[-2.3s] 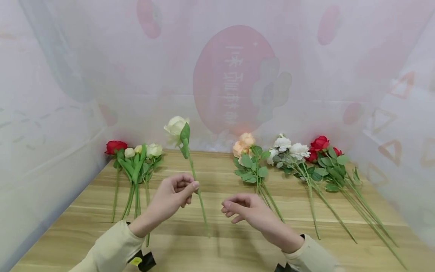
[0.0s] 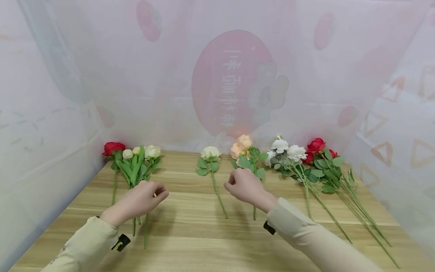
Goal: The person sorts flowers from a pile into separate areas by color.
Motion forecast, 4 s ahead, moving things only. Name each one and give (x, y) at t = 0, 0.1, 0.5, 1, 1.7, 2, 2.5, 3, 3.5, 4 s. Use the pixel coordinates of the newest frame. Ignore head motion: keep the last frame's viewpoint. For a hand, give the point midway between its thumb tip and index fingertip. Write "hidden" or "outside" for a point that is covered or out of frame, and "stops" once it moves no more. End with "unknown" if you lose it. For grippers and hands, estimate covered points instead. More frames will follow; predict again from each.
cream rose: (146, 177) (146, 177) (146, 177) (146, 177) (148, 184) (150, 183) (148, 167) (171, 157) (202, 171) (198, 174)
left hand: (162, 194) (160, 191) (140, 178) (128, 182) (140, 194) (143, 192) (147, 175) (171, 170) (198, 178) (193, 180)
right hand: (225, 187) (226, 188) (239, 191) (244, 196) (244, 195) (244, 195) (245, 196) (230, 195) (202, 207) (209, 201)

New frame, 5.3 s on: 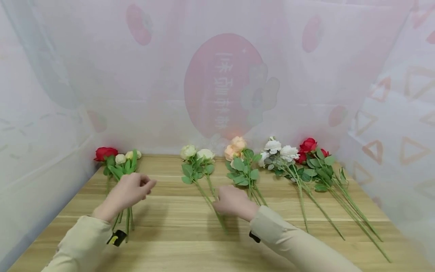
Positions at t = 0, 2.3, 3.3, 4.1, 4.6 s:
white tulip: (125, 173) hidden (181, 177) (178, 176) (173, 178)
right hand: (215, 204) (235, 203) (196, 220) (177, 206) (182, 199)

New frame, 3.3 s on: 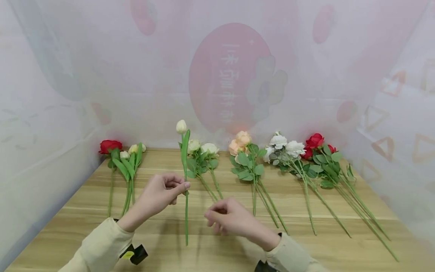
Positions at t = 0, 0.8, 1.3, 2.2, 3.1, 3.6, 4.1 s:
white tulip: (186, 172) (182, 171) (177, 173) (171, 178) stops
left hand: (183, 186) (146, 168) (142, 178) (127, 189) (126, 191) (122, 194) (128, 187)
right hand: (200, 215) (181, 201) (186, 194) (224, 191) (245, 193) stops

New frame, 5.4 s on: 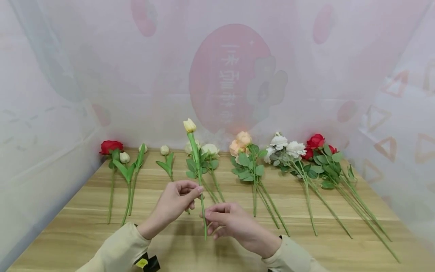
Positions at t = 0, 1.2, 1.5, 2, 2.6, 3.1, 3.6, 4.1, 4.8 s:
yellow tulip: (199, 174) (182, 171) (181, 176) stops
left hand: (198, 190) (153, 194) (152, 194) (145, 197) (130, 190) (124, 194) (121, 196) (122, 195) (120, 183)
right hand: (197, 215) (183, 198) (184, 198) (185, 197) (217, 183) (230, 184) (230, 185) stops

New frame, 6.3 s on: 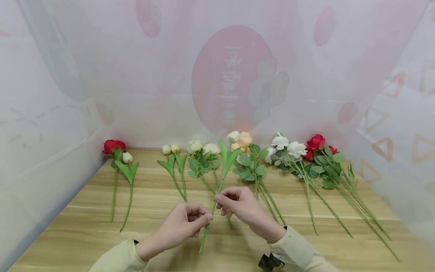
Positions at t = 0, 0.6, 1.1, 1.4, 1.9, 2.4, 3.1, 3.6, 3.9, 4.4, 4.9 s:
white tulip: (221, 184) (202, 171) (183, 174) (180, 173) stops
left hand: (207, 219) (171, 214) (150, 222) (146, 226) (139, 219) (132, 200) (144, 185) (119, 188) (126, 197) stops
right hand: (210, 199) (196, 186) (188, 182) (183, 179) (182, 179) (218, 182) (242, 182) (241, 183) (241, 183) stops

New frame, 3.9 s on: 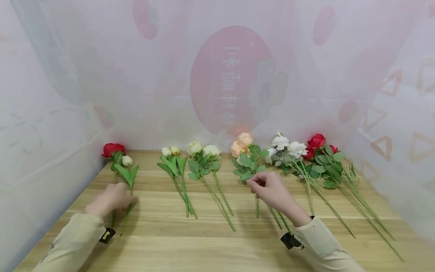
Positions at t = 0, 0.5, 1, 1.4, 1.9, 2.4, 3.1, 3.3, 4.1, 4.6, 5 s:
white tulip: (131, 188) (133, 188) (133, 188) (137, 186) (158, 170) (183, 170) (190, 163) (189, 164) (181, 175) stops
left hand: (126, 200) (124, 203) (125, 201) (127, 195) (152, 188) (180, 190) (183, 189) (173, 190) (152, 199) (146, 199) (146, 194)
right hand: (241, 184) (240, 186) (240, 187) (239, 190) (231, 197) (211, 208) (192, 208) (194, 199) (186, 189) (190, 188) (214, 183)

